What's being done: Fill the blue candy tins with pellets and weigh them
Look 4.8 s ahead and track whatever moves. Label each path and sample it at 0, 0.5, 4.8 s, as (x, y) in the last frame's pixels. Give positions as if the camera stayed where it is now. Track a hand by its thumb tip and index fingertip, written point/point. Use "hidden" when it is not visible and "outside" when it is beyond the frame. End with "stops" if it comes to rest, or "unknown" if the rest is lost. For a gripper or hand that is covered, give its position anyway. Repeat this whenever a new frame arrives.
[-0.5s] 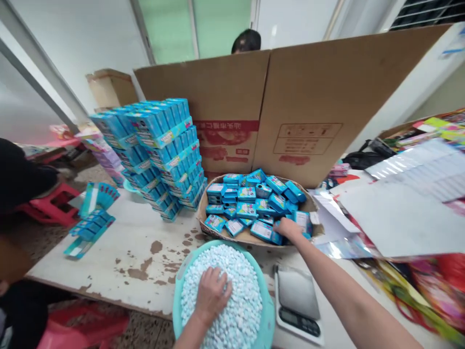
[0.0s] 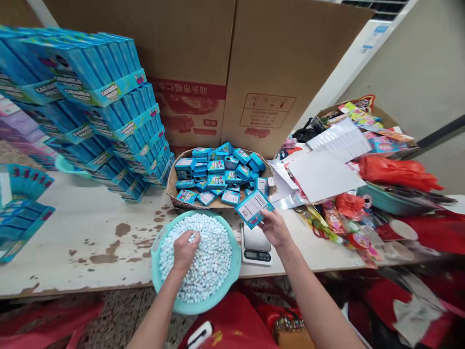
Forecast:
blue candy tin: (254, 208) (232, 250) (237, 260)
left hand: (197, 233)/(197, 237) (183, 227)/(184, 235) unknown
right hand: (262, 210)/(259, 205) (238, 245)/(239, 238) (236, 259)/(238, 244)

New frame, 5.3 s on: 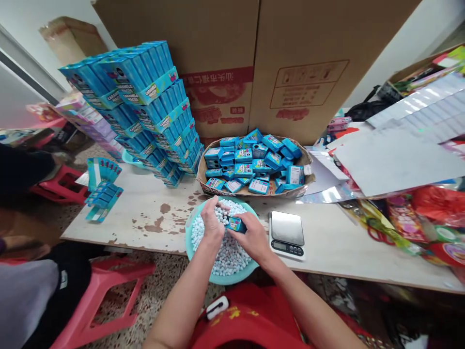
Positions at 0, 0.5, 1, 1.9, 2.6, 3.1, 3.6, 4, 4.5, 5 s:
blue candy tin: (235, 225) (236, 222) (236, 217) (257, 215) (244, 226) (240, 227) (241, 223) (241, 221) (237, 220) (295, 221)
left hand: (218, 197)/(220, 206) (220, 192)/(223, 204) (220, 191)/(222, 195) (238, 216)/(233, 209) (223, 201)/(223, 206) (221, 195)/(222, 205) (224, 192)/(226, 201) (224, 193)/(227, 199) (237, 194)/(237, 196) (242, 217)/(234, 208)
right hand: (230, 230)/(232, 219) (231, 225)/(233, 214) (230, 222)/(232, 210) (255, 219)/(258, 209) (241, 230)/(243, 218) (235, 227)/(237, 217) (237, 223)/(239, 213) (238, 223)/(240, 212) (235, 223)/(239, 211) (296, 222)/(301, 217)

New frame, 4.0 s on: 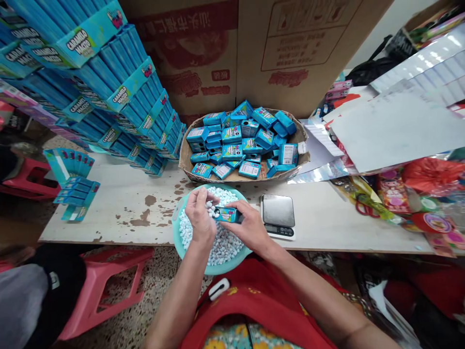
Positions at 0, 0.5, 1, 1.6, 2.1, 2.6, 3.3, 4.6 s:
blue candy tin: (227, 215) (223, 214) (285, 206) stops
blue candy tin: (281, 170) (281, 170) (281, 170) (275, 168) (294, 146) (254, 207) (231, 217) (223, 210)
left hand: (203, 189)/(208, 195) (218, 189)/(220, 191) (229, 208)/(221, 198) (226, 207)/(222, 203) (220, 200)/(217, 200) (206, 199)/(206, 201) (205, 190)/(206, 197) (203, 188)/(210, 195)
right hand: (223, 220)/(224, 209) (219, 221)/(223, 207) (287, 209)/(291, 202) (278, 173)/(271, 163) (300, 154)/(303, 137) (260, 214)/(264, 203) (231, 226)/(233, 213) (225, 215)/(222, 204)

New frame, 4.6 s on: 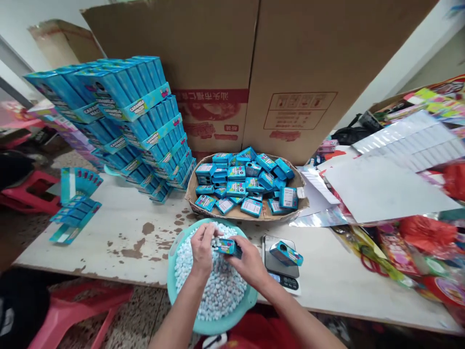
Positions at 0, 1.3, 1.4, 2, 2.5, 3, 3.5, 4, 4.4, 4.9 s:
teal basket of pellets: (213, 276) (207, 259) (207, 257) (207, 253) stops
blue candy tin: (227, 247) (246, 241) (244, 241) (237, 244) (224, 255) (214, 255) (216, 250) (222, 246) (224, 239) (230, 239)
left hand: (211, 223)/(217, 231) (174, 242)/(175, 242) (174, 240)/(175, 240) (208, 235)/(202, 232) (198, 229)/(197, 235) (192, 224)/(194, 230) (200, 217)/(200, 223) (210, 214)/(207, 217) (218, 212)/(214, 215) (197, 214)/(201, 223)
right hand: (229, 253)/(226, 241) (243, 247)/(249, 236) (241, 247)/(247, 236) (235, 252)/(239, 240) (224, 264)/(225, 250) (214, 264)/(213, 251) (215, 257)/(217, 245) (225, 252)/(223, 243) (224, 248)/(225, 237) (231, 246)/(233, 234)

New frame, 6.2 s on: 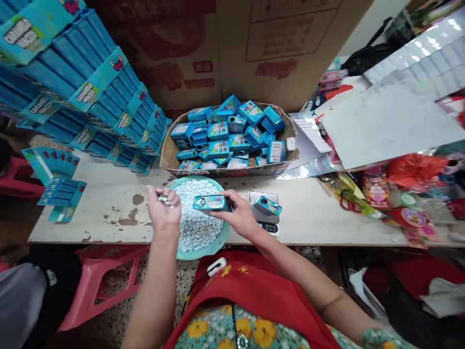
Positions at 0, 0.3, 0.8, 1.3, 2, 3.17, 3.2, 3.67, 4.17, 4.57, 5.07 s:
blue candy tin: (267, 206) (267, 206) (267, 206) (267, 206) (267, 206) (254, 193) (247, 191) (124, 207) (125, 203) stops
blue candy tin: (212, 203) (296, 196) (310, 230) (311, 232) (316, 233) (291, 211) (288, 209) (265, 202) (265, 202) (264, 199) (207, 209)
left hand: (153, 182)/(165, 193) (226, 180)/(228, 194) (270, 175)/(268, 189) (262, 171)/(260, 184) (256, 207)/(255, 206) (250, 199)/(248, 198) (242, 198)/(240, 196) (123, 206)/(117, 213) (152, 197)/(154, 201) (201, 197)/(199, 199) (167, 186)/(173, 196)
right hand: (212, 212)/(217, 198) (294, 204)/(303, 195) (311, 234)/(317, 230) (312, 236)/(319, 232) (317, 235)/(323, 231) (292, 217)/(299, 211) (287, 215)/(295, 209) (275, 214)/(285, 203) (298, 216)/(296, 213) (262, 203)/(269, 195) (203, 215)/(201, 203)

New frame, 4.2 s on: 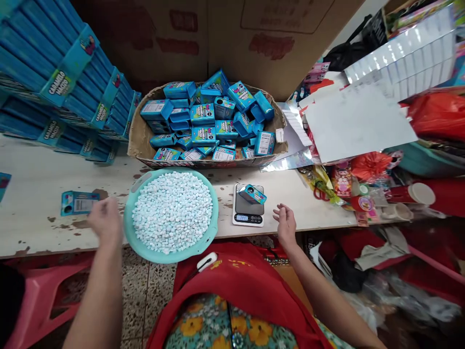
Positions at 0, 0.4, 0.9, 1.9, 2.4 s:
blue candy tin: (253, 195) (252, 193) (193, 209) (227, 195) (254, 195)
left hand: (118, 196)/(122, 201) (184, 194)/(182, 196) (140, 186)/(150, 199) (168, 187)/(171, 198) (221, 139)/(200, 127)
right hand: (284, 209)/(281, 205) (252, 198)/(258, 189) (190, 218)/(188, 204) (229, 201)/(231, 187) (257, 201)/(267, 189)

